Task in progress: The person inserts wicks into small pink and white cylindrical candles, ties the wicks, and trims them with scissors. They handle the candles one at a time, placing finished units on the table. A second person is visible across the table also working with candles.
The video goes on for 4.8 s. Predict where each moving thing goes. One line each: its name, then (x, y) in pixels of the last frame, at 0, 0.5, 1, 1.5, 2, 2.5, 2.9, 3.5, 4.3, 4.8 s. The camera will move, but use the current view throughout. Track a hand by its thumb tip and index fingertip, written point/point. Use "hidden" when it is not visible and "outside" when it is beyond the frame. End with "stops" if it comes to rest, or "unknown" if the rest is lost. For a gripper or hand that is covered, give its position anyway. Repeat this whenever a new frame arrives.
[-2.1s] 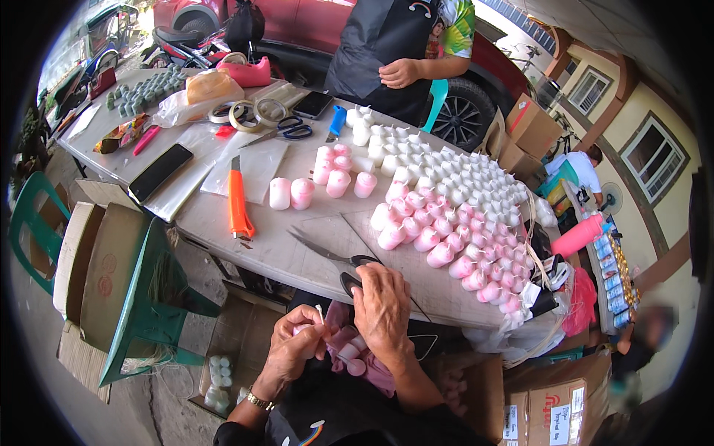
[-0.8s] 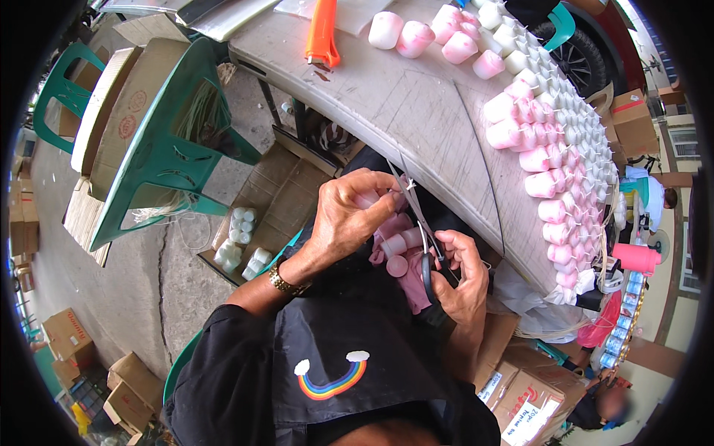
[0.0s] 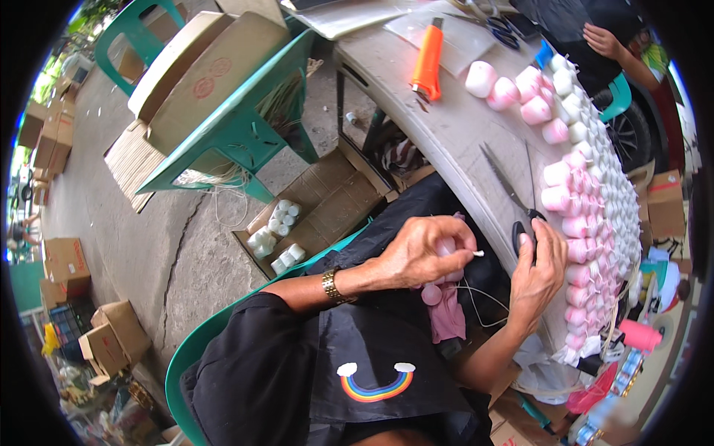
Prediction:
small pink candle: (444, 245) (436, 241) (447, 230) (453, 234) (454, 235) (453, 233) (454, 233) (457, 235) (443, 248) (437, 234)
white wick string: (476, 254) (473, 250) (462, 255) (454, 254) (456, 255) (460, 252) (462, 253) (464, 253) (474, 255) (466, 256)
left hand: (466, 255)/(464, 250) (464, 255)/(466, 248) (441, 199)/(463, 207) (447, 206)/(467, 209) (454, 214)/(463, 209) (458, 226)/(463, 210) (457, 225)/(461, 209) (461, 225)/(464, 212) (465, 262)/(470, 255) (462, 240)/(464, 239)
right hand: (526, 238)/(537, 226) (458, 259)/(471, 239) (460, 259)/(470, 257) (452, 260)/(462, 255) (455, 257)/(463, 255) (455, 255)/(464, 254) (464, 256)/(471, 257) (463, 252)/(468, 255) (479, 258)/(461, 268) (474, 262)/(453, 272)

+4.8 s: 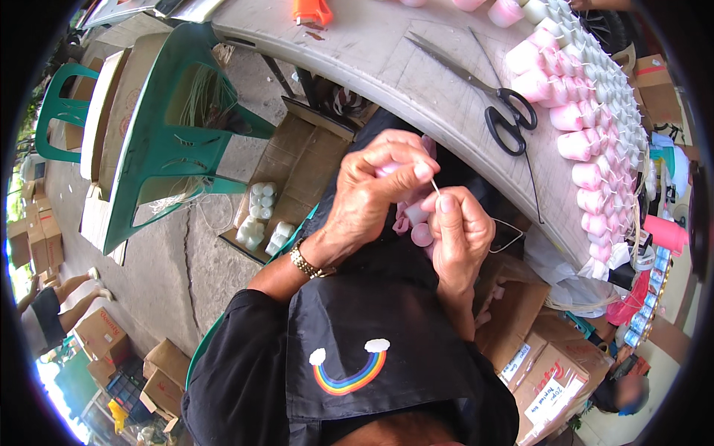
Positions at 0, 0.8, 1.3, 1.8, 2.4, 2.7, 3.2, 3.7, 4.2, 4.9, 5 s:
small pink candle: (389, 171) (390, 175) (395, 179) (391, 174) (398, 174) (396, 158) (410, 167) (411, 167) (410, 163) (400, 158) (401, 159)
white wick string: (435, 186) (439, 188) (442, 185) (437, 188) (440, 185) (423, 187) (425, 185) (427, 183) (425, 179) stops
left hand: (422, 169)/(426, 166) (426, 183)/(428, 178) (432, 190)/(432, 182) (432, 185)/(426, 181) (396, 149)/(415, 149) (371, 124)/(404, 124) (386, 138)/(421, 134) (388, 140)/(420, 133) (389, 139)/(414, 128) (388, 143)/(404, 123) unknown
right hand: (448, 191)/(428, 209) (447, 188)/(441, 193) (444, 185)/(443, 188) (441, 188)/(440, 190) (446, 189)/(447, 191) (430, 189)/(437, 186) (429, 184)/(440, 181) (430, 182)/(440, 179) (427, 179)/(434, 167) (427, 183)/(435, 175) (426, 181)/(435, 174)

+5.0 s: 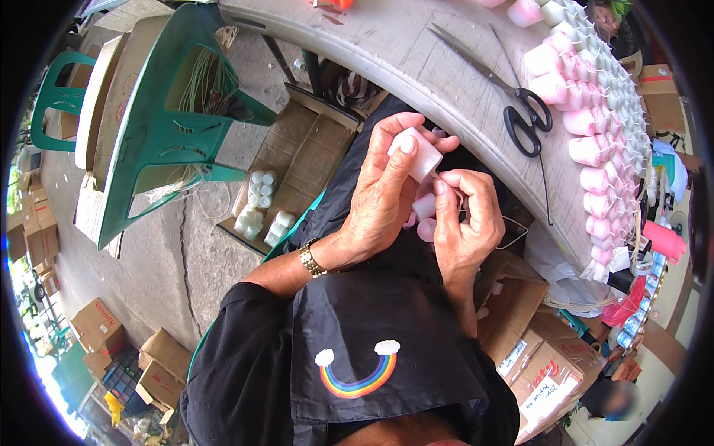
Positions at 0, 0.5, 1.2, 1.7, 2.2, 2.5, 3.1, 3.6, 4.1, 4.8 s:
black-handled scissors: (510, 90) (510, 90) (510, 90) (510, 90) (510, 90) (510, 90) (510, 90) (510, 90) (510, 90) (527, 192)
small pink candle: (417, 154) (422, 157) (422, 155) (423, 155) (424, 156) (417, 153) (416, 154) (413, 175) (407, 177) (396, 176)
white wick string: (435, 175) (440, 175) (438, 174) (441, 173) (439, 174) (437, 172) (441, 175) (451, 181) (459, 160) (439, 161)
right hand: (441, 178)/(450, 171) (444, 176)/(452, 173) (437, 176)/(448, 169) (443, 176)/(453, 171) (443, 175)/(450, 172) (445, 179)/(446, 175) (448, 182)/(457, 178) (449, 182)/(447, 187) (505, 157)/(508, 142) (533, 216)/(540, 186)

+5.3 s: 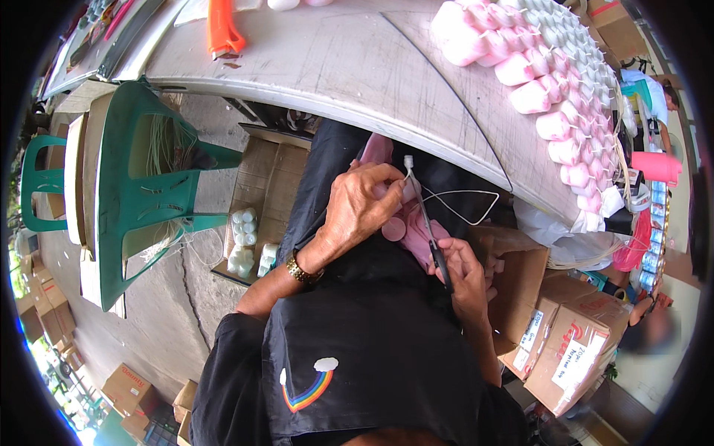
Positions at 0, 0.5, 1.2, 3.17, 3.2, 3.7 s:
black-handled scissors: (430, 229) (423, 224) (479, 183) (469, 104) stops
small pink candle: (380, 191) (385, 197) (361, 203) (381, 219) (381, 220) (375, 199)
white wick string: (408, 174) (416, 185) (426, 201) (426, 208) (423, 209) (438, 198)
left hand: (399, 184)/(395, 178) (398, 194)/(397, 190) (385, 199)/(388, 191) (423, 228)/(426, 199) (423, 226)/(427, 201) (420, 199)/(418, 194)
right hand: (433, 267)/(440, 242) (430, 254)/(441, 232) (482, 228)/(507, 209) (435, 218)/(433, 218) (436, 218)/(434, 217) (448, 201)/(447, 196)

